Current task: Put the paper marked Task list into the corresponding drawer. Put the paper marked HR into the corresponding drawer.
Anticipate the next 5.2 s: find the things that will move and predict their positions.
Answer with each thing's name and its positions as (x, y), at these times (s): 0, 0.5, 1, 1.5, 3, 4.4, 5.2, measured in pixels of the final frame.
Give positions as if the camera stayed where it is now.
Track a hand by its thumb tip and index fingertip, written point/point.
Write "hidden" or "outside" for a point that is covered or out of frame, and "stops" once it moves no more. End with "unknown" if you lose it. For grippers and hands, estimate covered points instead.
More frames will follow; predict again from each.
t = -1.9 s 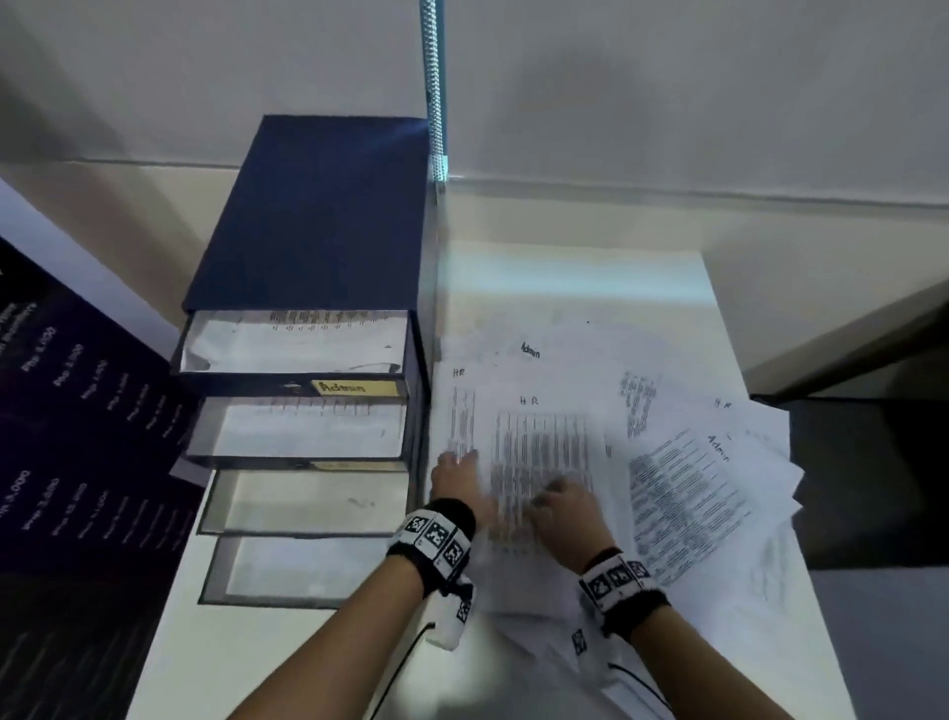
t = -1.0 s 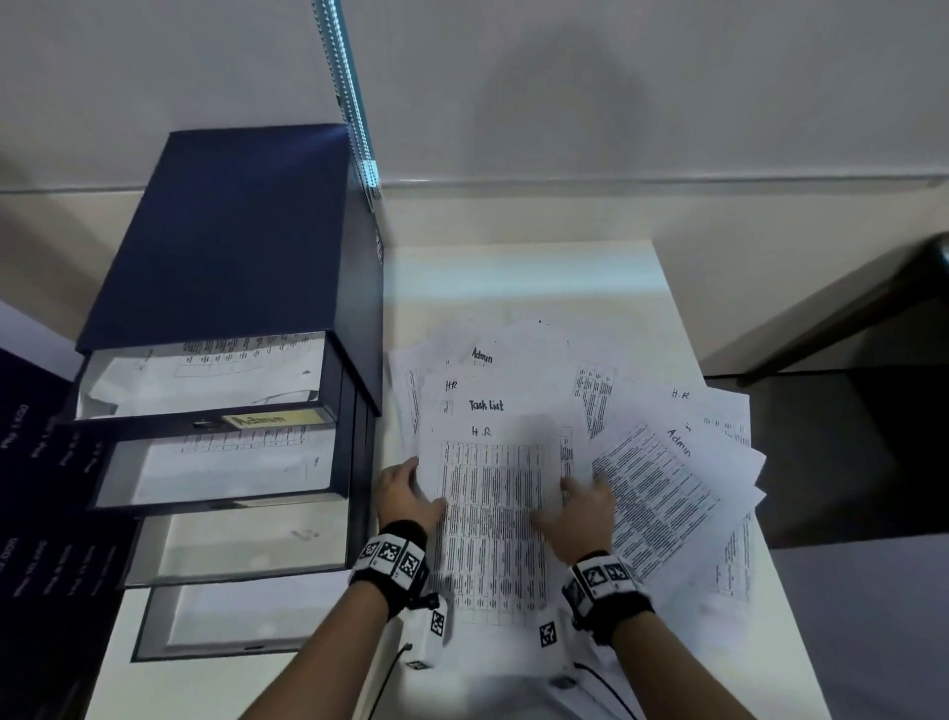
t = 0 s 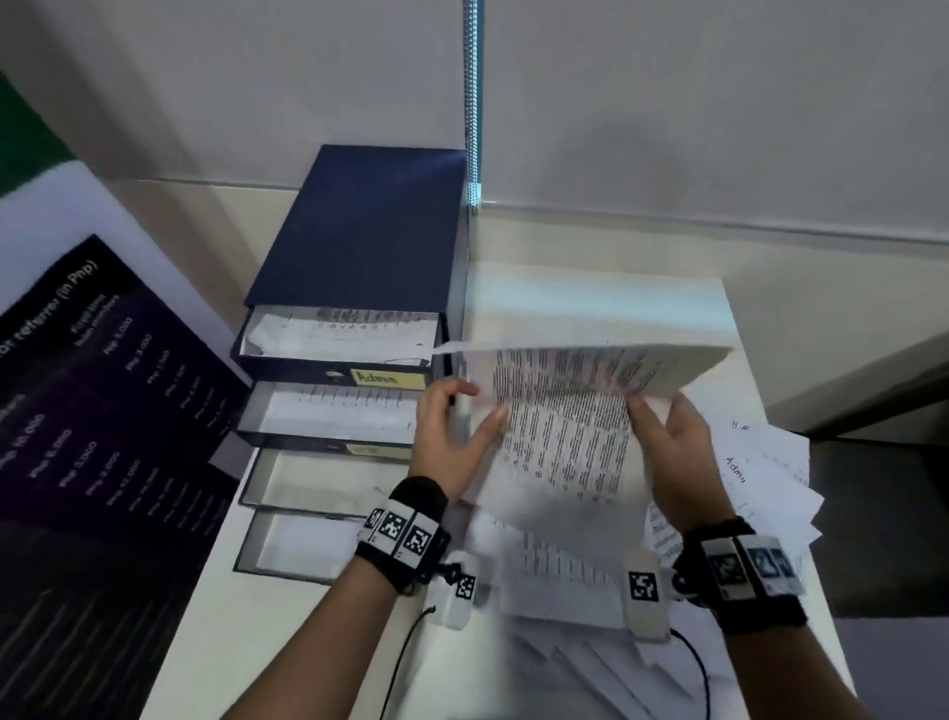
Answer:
printed sheet marked H.R: (564, 438) (331, 529) (321, 461) (357, 410) (328, 413) stops
printed sheet marked Task list: (556, 564) (556, 564) (556, 564) (556, 564) (440, 484) (366, 480) (325, 485)
bunch of sheets marked HR: (530, 390) (530, 390) (530, 390) (530, 390) (530, 390) (530, 390) (546, 477)
left hand: (504, 411)/(483, 398) (221, 519)/(240, 471) (231, 484)/(233, 467) (297, 412)/(294, 415) (351, 445)/(359, 401) (305, 487)/(303, 474) (512, 498)/(489, 476)
right hand: (633, 397)/(621, 379) (408, 518)/(385, 494) (380, 449)/(379, 433) (397, 412)/(402, 410) (517, 477)/(501, 418) (411, 501)/(408, 492) (580, 504)/(606, 484)

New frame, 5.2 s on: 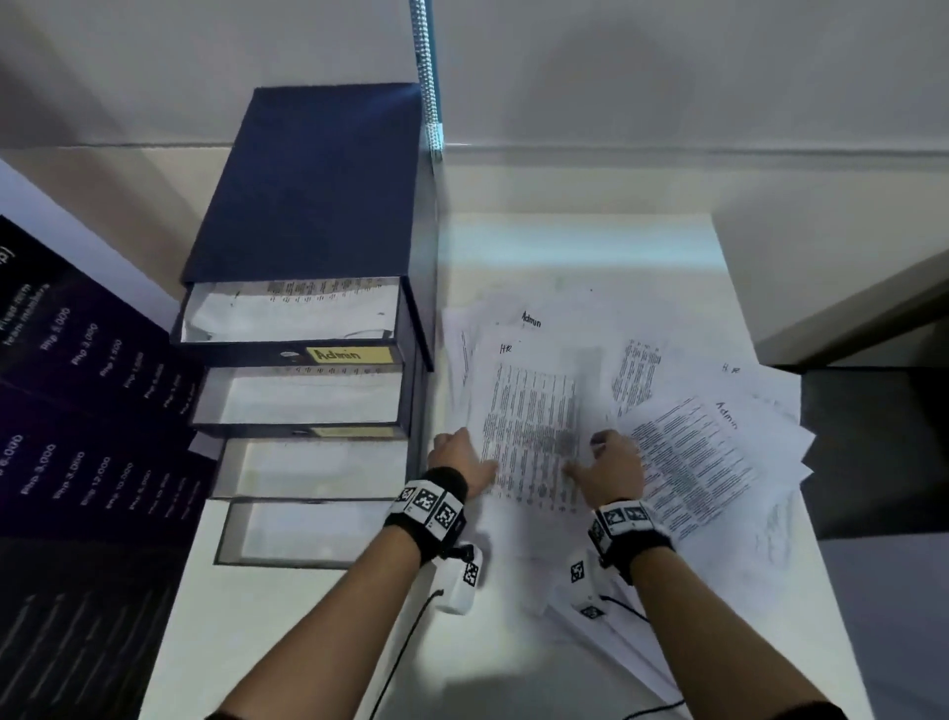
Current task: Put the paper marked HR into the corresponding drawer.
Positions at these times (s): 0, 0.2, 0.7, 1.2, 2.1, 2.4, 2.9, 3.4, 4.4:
bunch of sheets marked HR: (531, 438) (533, 437) (527, 440) (522, 480) (544, 464) (541, 384) (567, 413) (455, 438) (321, 424)
left hand: (496, 465)/(471, 443) (487, 454)/(472, 444) (493, 454)/(470, 418) (478, 450)/(462, 472) (511, 429)/(491, 433) (529, 389)/(479, 338) (519, 423)/(505, 406) (366, 425)/(321, 376) (183, 501)/(181, 483)
right hand: (567, 463)/(593, 441) (578, 466)/(590, 418) (564, 473)/(563, 462) (552, 503)/(566, 520) (602, 440)/(645, 380) (618, 396)/(613, 384) (623, 443)/(628, 425) (510, 447)/(562, 352) (363, 507)/(366, 477)

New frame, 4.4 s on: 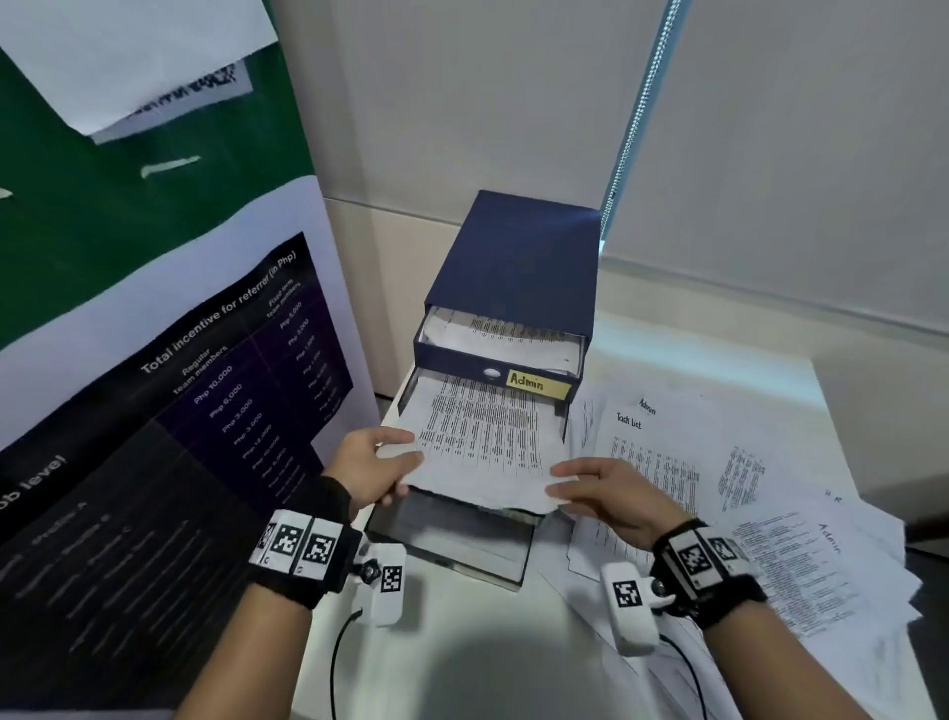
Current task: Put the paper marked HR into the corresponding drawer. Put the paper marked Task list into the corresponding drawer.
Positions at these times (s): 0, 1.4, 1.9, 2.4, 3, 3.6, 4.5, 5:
bunch of sheets marked HR: (482, 438) (486, 409) stops
bunch of sheets marked Task list: (645, 460) (626, 498) (663, 545) (661, 550) (716, 481) (607, 446) (413, 611) (461, 507)
left hand: (420, 453)/(415, 440) (600, 493)/(590, 484) (638, 533)/(628, 531) (617, 530)/(612, 499) (664, 468)/(655, 446) (528, 390)/(509, 365) (348, 529)/(373, 503) (406, 504)/(403, 483)
right hand: (552, 497)/(550, 478) (669, 545)/(679, 507) (688, 556)/(738, 541) (699, 567)/(715, 554) (739, 528)/(757, 506) (675, 455)/(685, 401) (462, 638)/(437, 608) (519, 512)/(506, 494)

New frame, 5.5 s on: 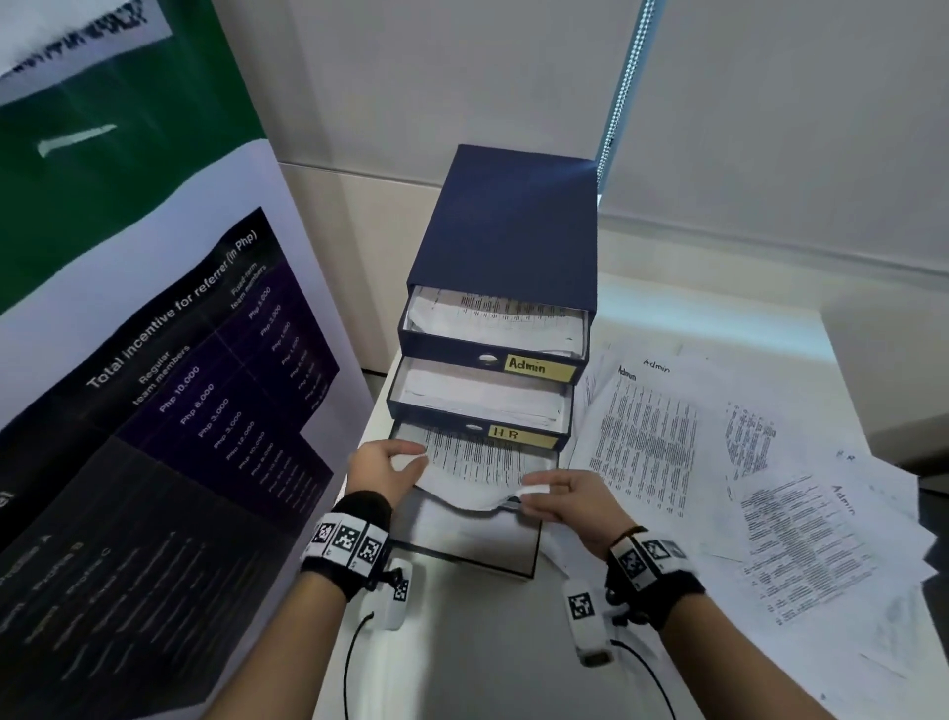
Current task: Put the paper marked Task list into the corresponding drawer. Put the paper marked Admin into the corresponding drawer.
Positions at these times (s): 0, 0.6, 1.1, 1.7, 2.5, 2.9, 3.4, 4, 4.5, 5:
bunch of sheets marked Task list: (472, 468) (498, 461) stops
bunch of sheets marked Admin: (648, 441) (646, 445) (633, 472) (646, 436) (637, 430) (644, 427) (677, 485) (677, 502) (731, 462) (759, 438)
left hand: (422, 458)/(422, 452) (499, 461)/(515, 466) (601, 479)/(575, 454) (614, 460)/(580, 420) (610, 472)/(578, 433) (612, 473)/(577, 423) (631, 487)/(589, 445) (632, 511)/(616, 493) (659, 464)/(657, 444) (678, 440)/(683, 434)
right hand: (526, 506)/(527, 489) (659, 489)/(718, 491) (675, 513)/(686, 524) (691, 478)/(694, 475) (692, 518)/(670, 490) (704, 495)/(686, 490) (726, 519)/(727, 501) (725, 551)/(721, 547) (760, 493)/(769, 473) (764, 483)/(767, 469)

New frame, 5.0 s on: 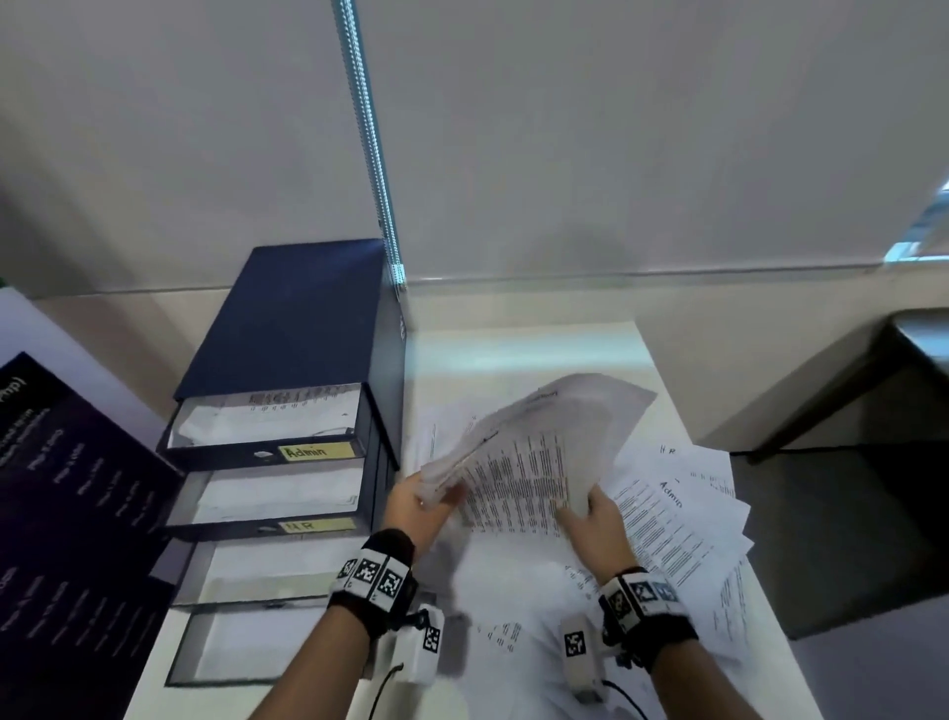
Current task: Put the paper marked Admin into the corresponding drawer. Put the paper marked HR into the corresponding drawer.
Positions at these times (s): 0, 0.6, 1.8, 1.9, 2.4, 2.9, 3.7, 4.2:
bunch of sheets marked Admin: (526, 468) (533, 458) (266, 555) (248, 537) (204, 488) (258, 424) (271, 417) (271, 417)
printed sheet marked HR in red: hidden hidden (449, 466) (449, 466) (449, 466) (449, 466) (449, 466) (490, 480)
left hand: (463, 488)/(462, 481) (483, 475)/(465, 456) (148, 526)/(122, 492) (122, 561)/(93, 520) (73, 525)/(96, 499) (174, 446)/(177, 438) (402, 409)/(408, 389) (455, 505)/(431, 488)
right hand: (556, 507)/(559, 492) (567, 493)/(571, 466) (301, 505)/(287, 470) (294, 496)/(286, 470) (265, 537)/(245, 502) (316, 424)/(323, 413) (532, 528)/(556, 516) (528, 496)/(541, 501)

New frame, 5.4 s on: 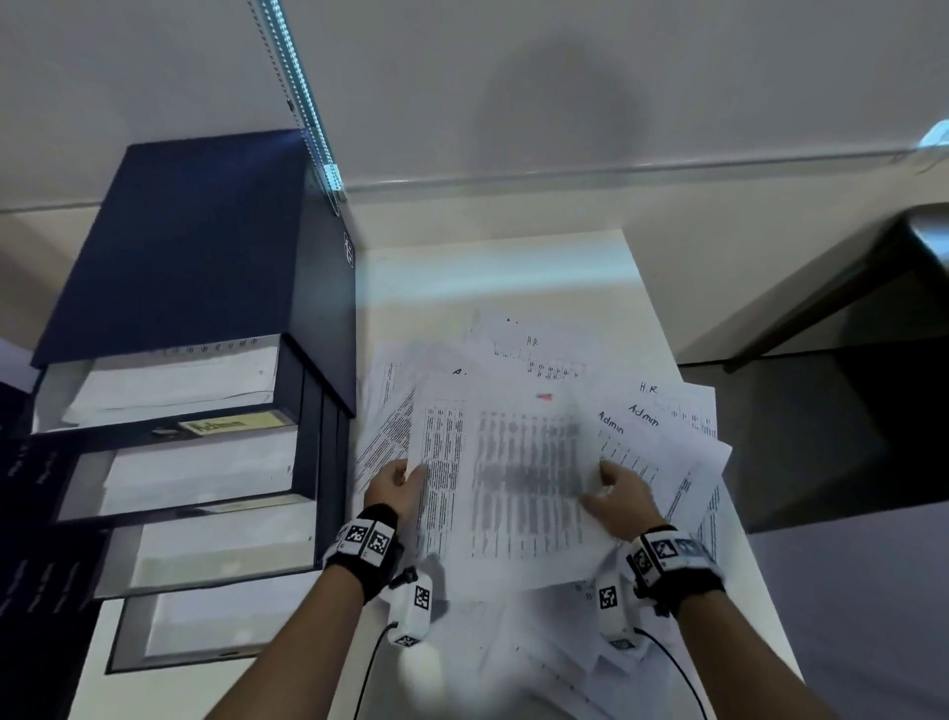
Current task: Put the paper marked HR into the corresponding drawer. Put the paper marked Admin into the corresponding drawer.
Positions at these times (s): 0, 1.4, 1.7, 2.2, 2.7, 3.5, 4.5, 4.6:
printed sheet marked HR in red: (522, 482) (489, 574) (477, 478) (366, 480) (162, 636) (201, 474) stops
pair of printed sheets marked Admin: (638, 460) (638, 460) (638, 460) (638, 460) (638, 460) (638, 460) (581, 507) (577, 501)
left hand: (424, 467)/(417, 470) (453, 522)/(442, 519) (434, 483)/(432, 470) (264, 457)/(259, 420) outside (96, 519)/(102, 515) (501, 492)/(498, 468) (509, 484)/(498, 454)
right hand: (586, 495)/(583, 480) (539, 558)/(549, 567) (539, 491)/(562, 451) (447, 452)/(449, 400) (194, 627)/(164, 601) (244, 488)/(252, 474) (643, 521)/(708, 507) (641, 512)/(698, 488)

